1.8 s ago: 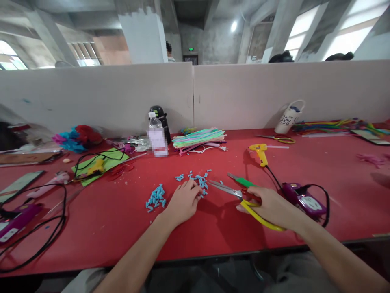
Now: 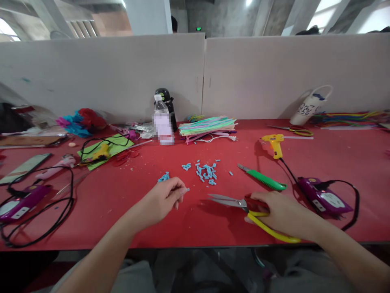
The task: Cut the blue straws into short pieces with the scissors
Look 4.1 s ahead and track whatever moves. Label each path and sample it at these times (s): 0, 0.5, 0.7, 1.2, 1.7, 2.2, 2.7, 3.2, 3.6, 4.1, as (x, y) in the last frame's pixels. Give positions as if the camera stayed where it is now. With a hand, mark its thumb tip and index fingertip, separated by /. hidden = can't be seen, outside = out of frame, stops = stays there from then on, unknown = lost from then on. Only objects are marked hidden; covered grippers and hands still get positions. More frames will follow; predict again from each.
short blue straw piece: (186, 190) (189, 194) (190, 195) (195, 186) (197, 189) stops
left hand: (186, 188)/(181, 198) (188, 193)/(188, 195) (189, 193)/(189, 198) (190, 187)/(190, 195) (191, 189)/(192, 196) stops
right hand: (250, 214)/(257, 211) (256, 220)/(254, 215) (255, 218)/(254, 213) (239, 214)/(257, 212) (237, 216)/(256, 214) (238, 217)/(258, 215) (238, 216)/(257, 217) (239, 216)/(258, 218) (240, 218)/(255, 219) (248, 218)/(257, 220)

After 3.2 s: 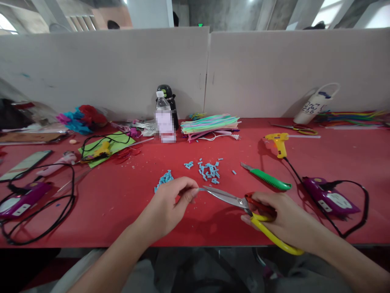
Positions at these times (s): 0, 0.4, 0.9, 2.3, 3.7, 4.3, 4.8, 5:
right hand: (243, 216)/(263, 218) (245, 217)/(260, 219) (252, 218)/(262, 219) (252, 217)/(260, 219) (258, 218)/(263, 219) (253, 215)/(263, 216) (257, 218)/(262, 217) (258, 219)/(261, 216)

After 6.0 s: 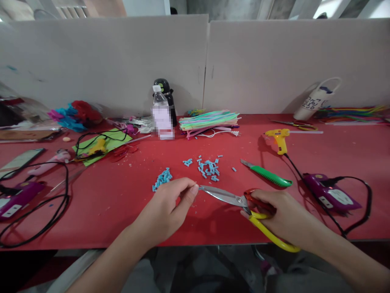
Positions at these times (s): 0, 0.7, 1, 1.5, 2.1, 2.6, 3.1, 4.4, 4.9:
right hand: (257, 215)/(262, 214) (259, 215)/(264, 215) (245, 210)/(261, 214) (252, 215)/(262, 214) (245, 209)/(258, 214) (253, 217)/(260, 216) (247, 213)/(260, 216) (247, 215)/(259, 216) (245, 212)/(260, 216)

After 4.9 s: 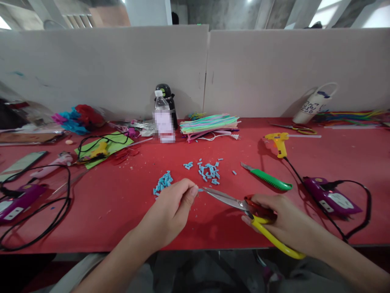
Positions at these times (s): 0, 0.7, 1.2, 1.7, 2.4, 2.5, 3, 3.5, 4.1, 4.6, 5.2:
left hand: (195, 189)/(190, 203) (197, 190)/(192, 204) (196, 191)/(192, 204) (196, 190)/(193, 203) (196, 191)/(193, 202) (196, 189)/(193, 201) (196, 190)/(194, 201) (197, 192)/(196, 197) stops

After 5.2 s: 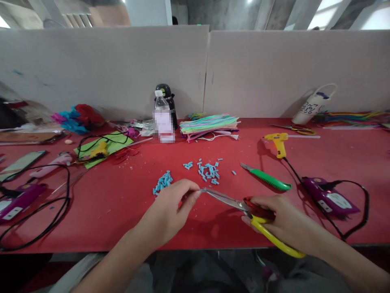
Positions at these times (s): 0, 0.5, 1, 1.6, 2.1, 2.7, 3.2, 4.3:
scissors with yellow and red handles: (247, 209) (246, 208) (250, 198) (251, 194) (252, 193) (250, 197) (250, 198) (250, 203)
short blue straw piece: (204, 190) (203, 191) (183, 188) hidden hidden hidden hidden hidden
short blue straw piece: hidden hidden hidden hidden hidden (192, 179) (193, 183) (199, 186)
left hand: (197, 193)/(198, 197) (198, 193)/(198, 198) (176, 188)/(182, 180) (202, 180)/(205, 177) (196, 171)/(197, 173) (194, 181)/(196, 177) (194, 179)/(191, 190) (196, 189)/(196, 192)
right hand: (248, 217)/(262, 221) (249, 217)/(261, 221) (248, 205)/(263, 210) (251, 202)/(263, 205) (254, 201)/(264, 205) (255, 205)/(260, 207) (256, 207)/(262, 209) (247, 211)/(266, 215)

